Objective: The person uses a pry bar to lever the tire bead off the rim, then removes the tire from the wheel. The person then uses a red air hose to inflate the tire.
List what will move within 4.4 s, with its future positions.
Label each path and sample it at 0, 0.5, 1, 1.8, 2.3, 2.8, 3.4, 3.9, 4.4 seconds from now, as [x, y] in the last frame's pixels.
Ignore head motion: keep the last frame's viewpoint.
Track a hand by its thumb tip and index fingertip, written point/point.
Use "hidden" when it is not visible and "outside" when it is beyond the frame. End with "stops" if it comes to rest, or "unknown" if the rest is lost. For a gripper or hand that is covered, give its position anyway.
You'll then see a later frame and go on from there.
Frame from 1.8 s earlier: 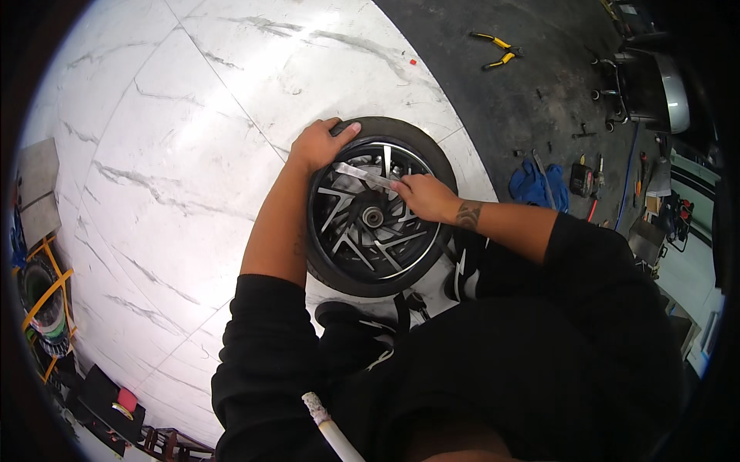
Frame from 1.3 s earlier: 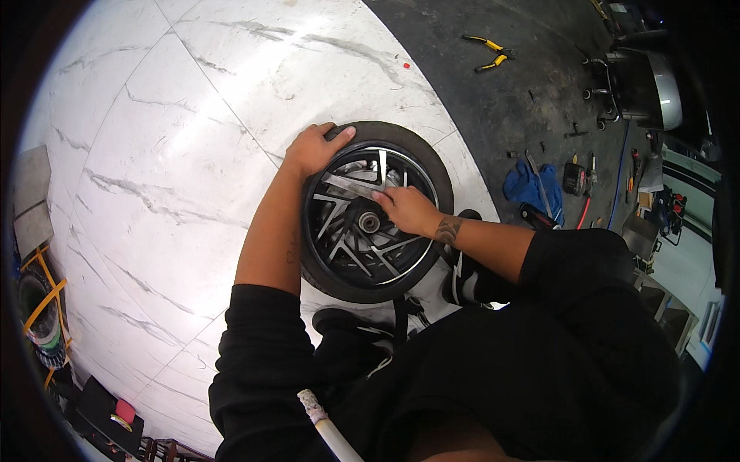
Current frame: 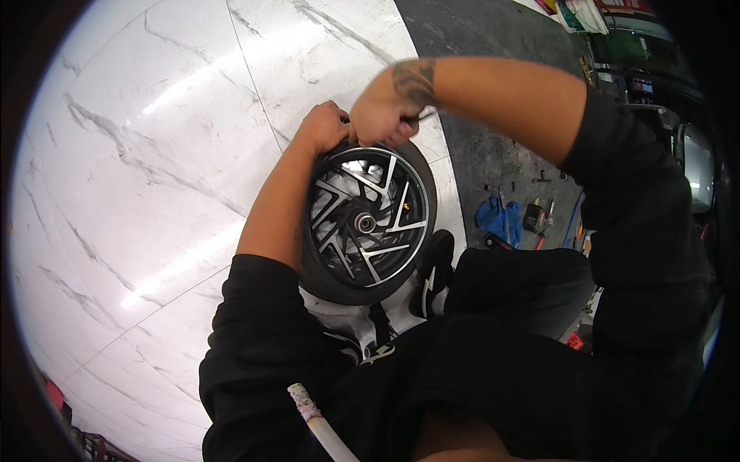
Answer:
flat steel pry bar: [410, 119] [340, 71] [344, 85] [332, 93] [328, 93] [381, 173] [345, 200] [338, 209] [371, 215]
left hand: [355, 130]/[347, 118] [333, 107]/[326, 106] [319, 177]/[292, 150] [300, 175]/[288, 155] [317, 139]/[304, 132] [314, 139]/[305, 132] [314, 138]/[306, 133] stops
right hand: [372, 149]/[378, 149] [337, 110]/[342, 98] [341, 113]/[354, 85] [316, 103]/[331, 90] [314, 104]/[330, 91] [398, 169]/[409, 175] [352, 199]/[362, 206] [342, 214]/[357, 224] [404, 155]/[366, 167]

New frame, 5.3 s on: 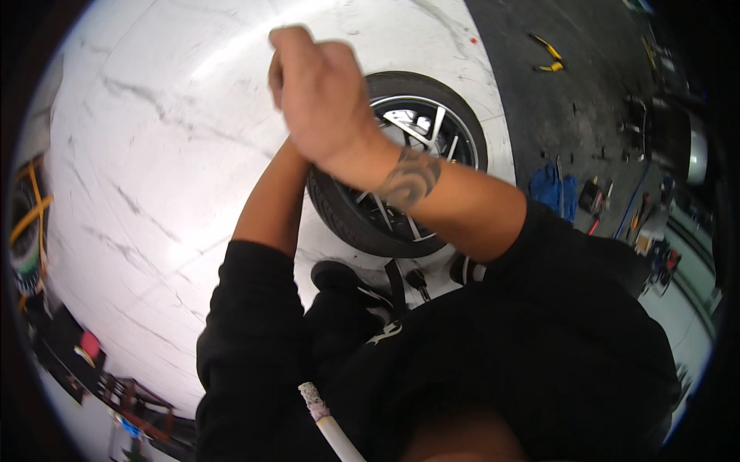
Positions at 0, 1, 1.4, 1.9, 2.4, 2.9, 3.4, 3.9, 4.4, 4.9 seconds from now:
black and silver spoked wheel with tire: [405, 156] [395, 178] [404, 170] [397, 165] [396, 167] stops
flat steel pry bar: hidden [292, 92] [284, 90] [256, 95] [242, 119] [242, 117] [245, 116] [237, 141] [235, 149] [231, 150]
left hand: [360, 89]/[345, 80] [310, 115]/[312, 106] [330, 113]/[309, 116] [321, 117]/[310, 120] [314, 131]/[298, 126] [314, 130]/[297, 125] [314, 128]/[298, 124] [313, 132]/[298, 128] [311, 138]/[295, 132] [309, 136]/[293, 132]
right hand: [275, 59]/[283, 72] [195, 35]/[218, 41] [218, 22]/[235, 34] [455, 111]/[455, 119] [450, 127]/[440, 120] [447, 126]/[438, 122] [446, 127]/[439, 119] [390, 99]/[396, 96] [384, 106]/[384, 100] [458, 144]/[448, 136]

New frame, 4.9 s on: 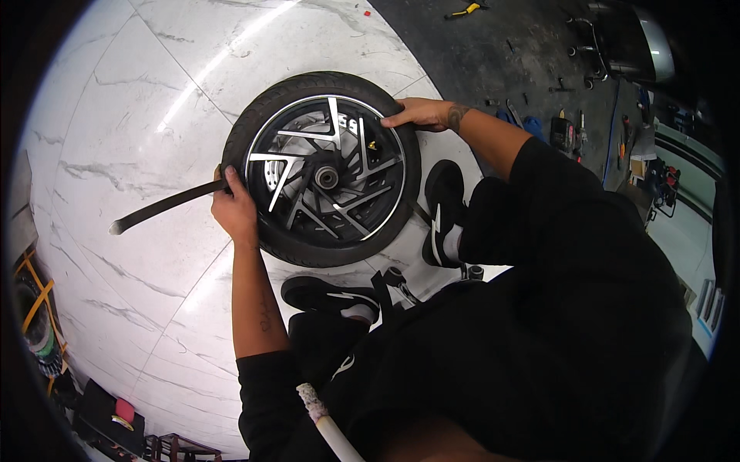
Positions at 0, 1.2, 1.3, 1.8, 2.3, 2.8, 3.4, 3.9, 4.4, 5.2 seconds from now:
black and silver spoked wheel with tire: [324, 172] [324, 171] [324, 171] [329, 166] [319, 187] [318, 181] [306, 173] [303, 178] [313, 173] [325, 169]
flat steel pry bar: [170, 202] [169, 195] [170, 195] [177, 166] [176, 150] [179, 155] [156, 180] [152, 181] [158, 175] [167, 163]
flat steel pry bar, darker: [516, 115] [516, 115] [516, 115] [516, 115] [516, 115] [516, 115] [516, 115] [508, 125] [536, 124] [368, 82]
left hand: [231, 167]/[222, 167] [229, 162]/[224, 163] [229, 163]/[226, 162] [245, 154]/[238, 157] [236, 149]/[239, 154] [240, 156]/[238, 155] [206, 165]/[209, 160] [206, 173]/[203, 167] [214, 161]/[220, 172] [224, 156]/[226, 149]
right hand: [382, 123]/[377, 119] [384, 131]/[388, 135] [385, 131]/[391, 135] [181, 203]/[180, 157] [151, 162]/[174, 161] [155, 176]/[175, 162] [541, 111]/[541, 113] [514, 140]/[516, 130] [536, 128]/[535, 127] [409, 82]/[429, 93]

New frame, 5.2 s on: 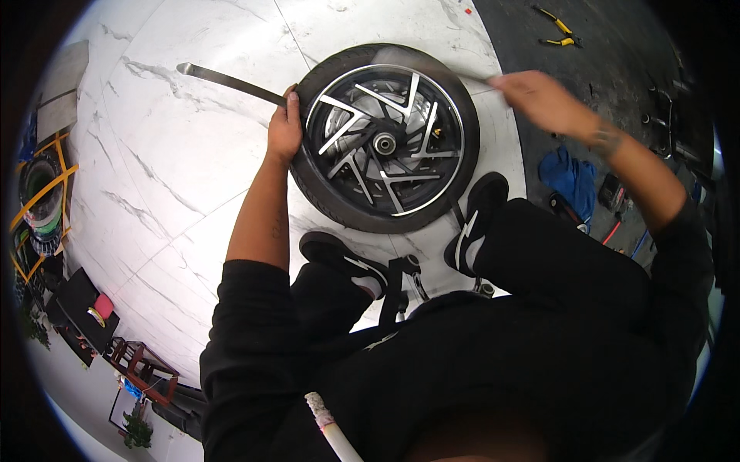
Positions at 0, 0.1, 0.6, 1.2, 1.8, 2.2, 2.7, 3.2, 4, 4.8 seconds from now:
black and silver spoked wheel with tire: [384, 140] [384, 139] [382, 140] [384, 140] [379, 139] [373, 139] [391, 136] [386, 140] [382, 132] [375, 154]
flat steel pry bar: [235, 83] [234, 84] [236, 83] [234, 85] [243, 85] [237, 101] [244, 116] [243, 116] [255, 133] [247, 146]
flat steel pry bar, darker: [453, 72] [392, 121] [363, 147] [356, 145] [369, 149] [312, 155] [288, 176] [273, 190] [248, 164] [252, 125]
left hand: [293, 94]/[295, 89] [293, 94]/[296, 87] [294, 95]/[298, 87] [295, 96]/[299, 89] [300, 97]/[303, 89] [297, 97]/[304, 90] [292, 103]/[302, 99] [287, 104]/[297, 96] [300, 110]/[308, 101] [248, 131]/[280, 114]
right hand: [491, 85]/[505, 103] [431, 106]/[457, 116] [381, 137]/[413, 138] [369, 140]/[402, 142] [387, 92]/[374, 128] [398, 55]/[390, 102] [230, 159]/[252, 201] [177, 225]/[200, 244] [170, 194]/[201, 184] [181, 127]/[211, 122]

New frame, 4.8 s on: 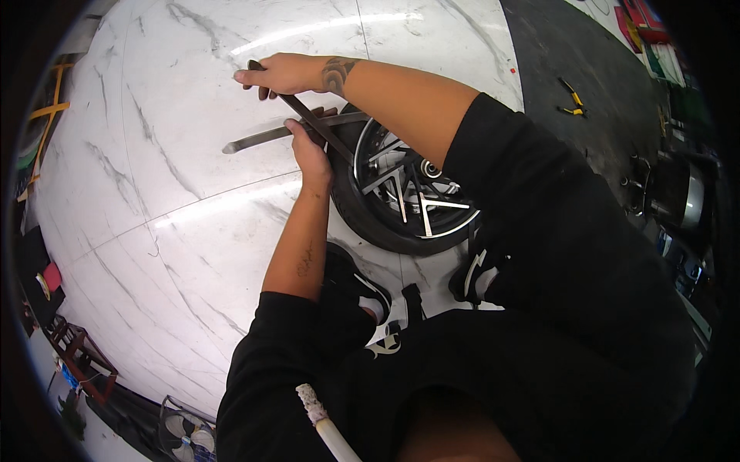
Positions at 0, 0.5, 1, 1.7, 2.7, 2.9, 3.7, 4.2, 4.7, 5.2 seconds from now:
black and silver spoked wheel with tire: [414, 176] [420, 173] [424, 165] [409, 165] [410, 165] [421, 165] stops
flat steel pry bar: [283, 132] [264, 86] [346, 122] [446, 180] [410, 196] [405, 204] [367, 264] [378, 247] [460, 204] [459, 340]
flat steel pry bar, darker: [302, 111] [293, 90] [289, 96] [289, 110] [289, 110] [286, 100] [307, 93] [270, 109] [412, 197] [360, 288]
left hand: [293, 116]/[326, 111] [328, 114]/[330, 121] [334, 123]/[317, 128] [359, 202]/[304, 189] [358, 195]/[313, 191] [347, 131]/[311, 116] [348, 120]/[334, 110] [297, 115]/[312, 118] [408, 239]/[422, 243] [359, 299]/[349, 299]
right hand: [232, 80]/[255, 93] [271, 111]/[296, 106] outside [485, 184]/[481, 179] [431, 193]/[444, 183] [429, 198]/[446, 188] [362, 303]/[366, 287] [386, 291]/[394, 281] [445, 251]/[432, 247] [455, 212]/[447, 213]

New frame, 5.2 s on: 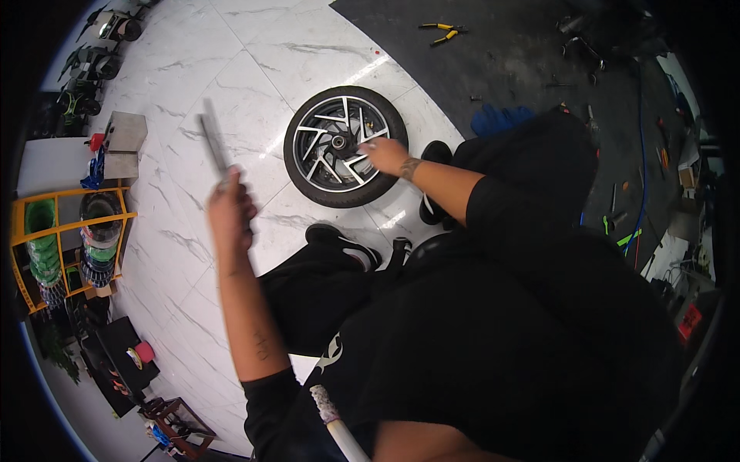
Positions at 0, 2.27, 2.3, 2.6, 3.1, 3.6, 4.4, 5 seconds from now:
black and silver spoked wheel with tire: [345, 146] [258, 115] [270, 123] [332, 145] [325, 141] [328, 147] [281, 124] [319, 131]
flat steel pry bar: [219, 144] [275, 242] [275, 242] [275, 242] [275, 242] [275, 242] [275, 242] hidden
flat steel pry bar, darker: [212, 152] [268, 244] [268, 244] [268, 244] [268, 244] [268, 244] [268, 244] hidden
left hand: [231, 171]/[241, 183] [230, 181]/[197, 164] [248, 181]/[209, 164] [323, 178]/[282, 141] [309, 174]/[276, 135] [328, 147]/[299, 109] [286, 161]/[244, 114] [314, 173]/[274, 151]
right hand: [357, 154]/[366, 161] [320, 18]/[323, 36] [322, 34]/[328, 48] [356, 76]/[350, 76] [324, 69]/[330, 68] [334, 94]/[333, 94] [282, 81]/[298, 79] [324, 82]/[325, 76]

